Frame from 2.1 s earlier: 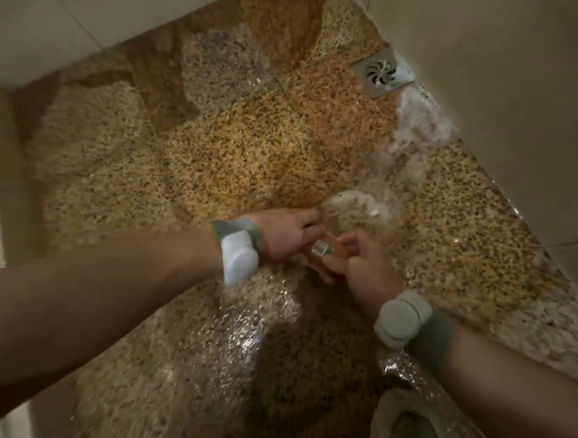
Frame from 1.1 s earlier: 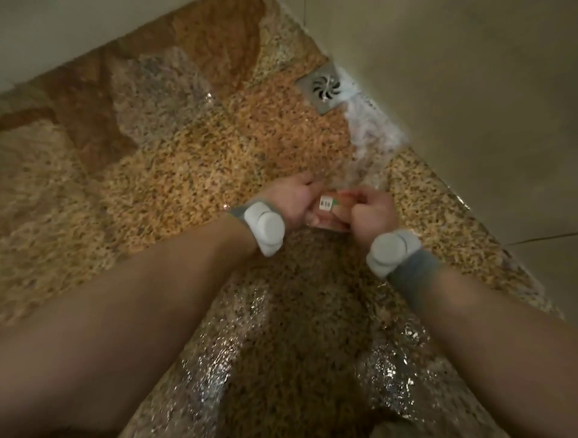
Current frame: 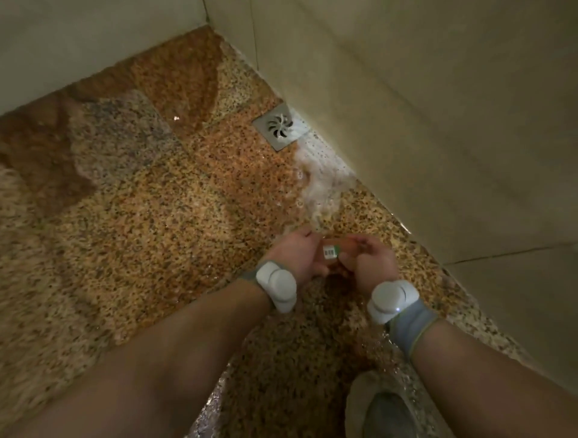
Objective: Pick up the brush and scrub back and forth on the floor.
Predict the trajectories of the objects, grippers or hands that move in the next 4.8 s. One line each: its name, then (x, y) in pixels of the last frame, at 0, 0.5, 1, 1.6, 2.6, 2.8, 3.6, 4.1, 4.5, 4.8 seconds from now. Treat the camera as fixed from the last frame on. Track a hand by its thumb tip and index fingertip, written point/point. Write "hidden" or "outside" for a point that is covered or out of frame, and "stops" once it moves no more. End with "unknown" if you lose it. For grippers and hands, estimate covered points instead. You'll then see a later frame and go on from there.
orange and pink scrub brush: (336, 256) (325, 171) (354, 213) (302, 138) (323, 200) (312, 166) (341, 182) (299, 137) (300, 164) (304, 192)
left hand: (329, 267)/(319, 239) (321, 179)/(312, 163) (352, 225)/(340, 201) (300, 150)/(286, 137) (321, 214)/(310, 189) (309, 179)/(296, 158) (339, 192)/(329, 173) (290, 142)/(285, 133) (300, 173)/(288, 151) (302, 202)/(295, 177)
right hand: (341, 258)/(343, 238) (330, 173)/(330, 155) (351, 208)/(365, 206) (304, 132)/(312, 137) (325, 200)/(335, 194) (314, 167)/(322, 163) (343, 183)/(354, 180) (307, 132)/(311, 139) (304, 167)/(307, 172) (300, 188)/(314, 182)

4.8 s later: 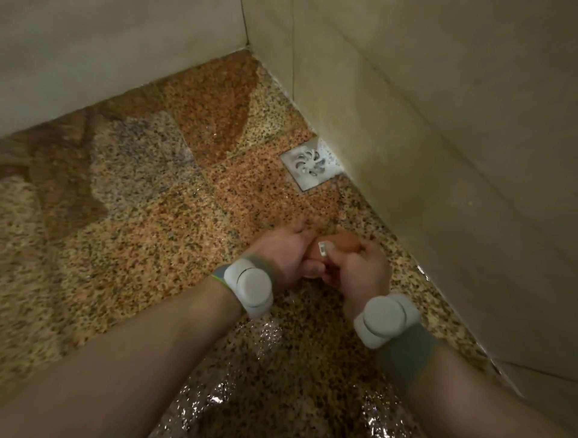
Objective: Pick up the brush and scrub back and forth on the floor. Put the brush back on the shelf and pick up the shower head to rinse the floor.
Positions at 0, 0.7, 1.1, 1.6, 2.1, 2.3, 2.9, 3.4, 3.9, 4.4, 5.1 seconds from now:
orange and pink scrub brush: (329, 249) (321, 203) (336, 343) (315, 289) (310, 213) (308, 191) hidden hidden hidden hidden hidden
left hand: (326, 264)/(320, 230) (314, 211)/(308, 187) (324, 359)/(327, 305) (306, 301)/(308, 265) (301, 221)/(294, 193) (299, 211)/(291, 163) unknown
right hand: (325, 245)/(342, 237) (325, 205)/(322, 195) (329, 342)/(340, 327) (313, 290)/(322, 279) (310, 213)/(320, 198) (312, 189)/(319, 172) unknown

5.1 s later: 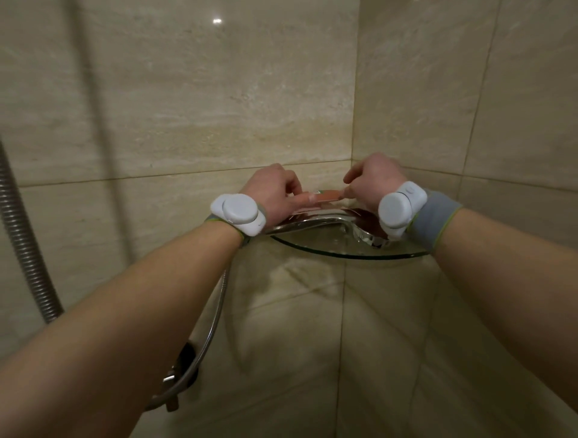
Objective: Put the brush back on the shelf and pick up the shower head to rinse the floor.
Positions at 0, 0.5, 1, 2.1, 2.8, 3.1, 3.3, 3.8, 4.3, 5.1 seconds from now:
chrome handheld shower head with hose: (336, 219) (314, 221) (269, 261) (212, 424) (221, 425) (232, 432) outside outside outside outside
left hand: (316, 195)/(298, 196) (288, 234)/(287, 218) (244, 291)/(242, 266) (172, 420)/(163, 391) (180, 414)/(175, 395) (182, 415)/(171, 398) outside outside outside outside
right hand: (343, 190)/(343, 184) (326, 224)/(312, 207) (283, 256)/(261, 246) (189, 437)/outside outside outside outside outside outside outside

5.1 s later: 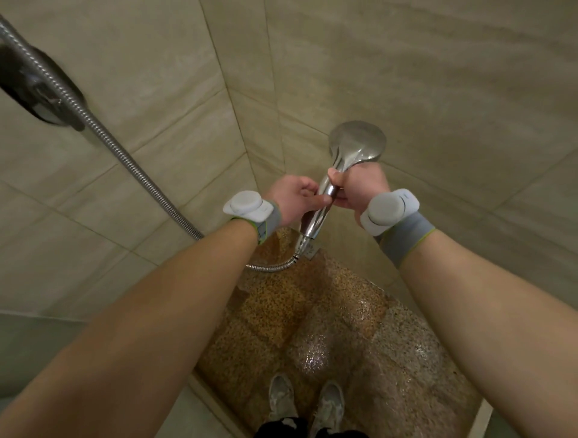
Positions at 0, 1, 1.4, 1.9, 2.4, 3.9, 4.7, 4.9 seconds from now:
chrome handheld shower head with hose: (339, 170) (299, 146) (289, 152) (326, 162) (325, 157) (274, 140) (210, 160) (210, 148)
left hand: (328, 199)/(321, 200) (292, 183)/(283, 171) (283, 182)/(273, 171) (318, 190)/(313, 189) (318, 189)/(313, 184) (269, 181)/(258, 166) (208, 194)/(198, 184) (213, 189)/(205, 178)
right hand: (329, 173)/(332, 181) (289, 158)/(292, 161) (281, 160)/(284, 164) (318, 165)/(322, 171) (318, 162)/(321, 173) (265, 153)/(270, 156) (205, 169)/(207, 176) (206, 162)/(210, 165)

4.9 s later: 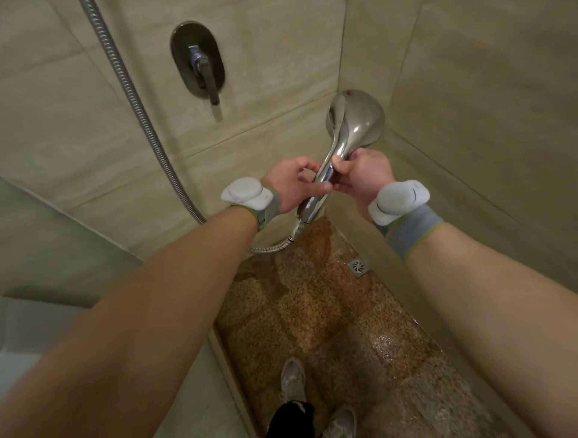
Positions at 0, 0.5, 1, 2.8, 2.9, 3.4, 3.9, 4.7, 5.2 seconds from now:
chrome handheld shower head with hose: (339, 148) (351, 128) (363, 130) (351, 93) (329, 82) (301, 73) (289, 70) (264, 76) (272, 17)
chrome faucet lever: (209, 82) (209, 82) (209, 82) (209, 82) (209, 82) (209, 82) (209, 82) (206, 76) (199, 41)
left hand: (329, 187)/(322, 174) (340, 163)/(335, 151) (349, 160)/(344, 147) (339, 117)/(333, 117) (318, 107)/(314, 108) (302, 94)/(295, 94) (281, 90)/(275, 96) (238, 91)/(232, 93) (265, 55)/(253, 52)
right hand: (330, 160)/(335, 164) (341, 140)/(342, 142) (351, 142)/(353, 143) (346, 98)/(348, 111) (323, 87)/(326, 100) (299, 77)/(302, 89) (288, 76)/(291, 89) (259, 80)/(263, 89) (269, 40)/(265, 42)

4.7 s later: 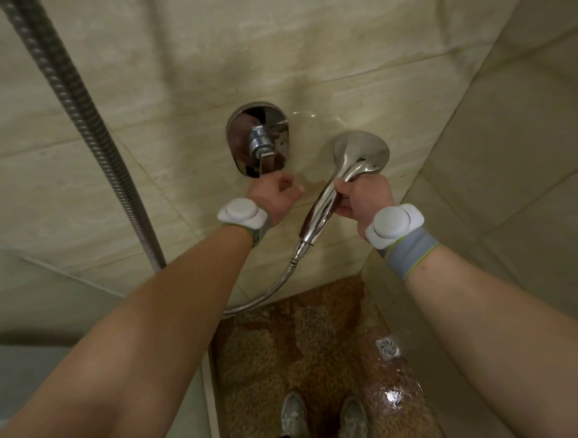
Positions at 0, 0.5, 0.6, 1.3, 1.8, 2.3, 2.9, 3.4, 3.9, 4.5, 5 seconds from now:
chrome handheld shower head with hose: (343, 177) (381, 123) (391, 102) hidden hidden hidden hidden hidden hidden hidden hidden
chrome faucet lever: (266, 164) (270, 150) (270, 150) (270, 150) hidden hidden hidden hidden hidden hidden hidden
left hand: (303, 187)/(294, 181) (358, 172)/(340, 163) (359, 153)/(338, 152) outside unknown
right hand: (335, 182)/(337, 190) (369, 152)/(360, 149) (374, 138)/(368, 130) outside unknown

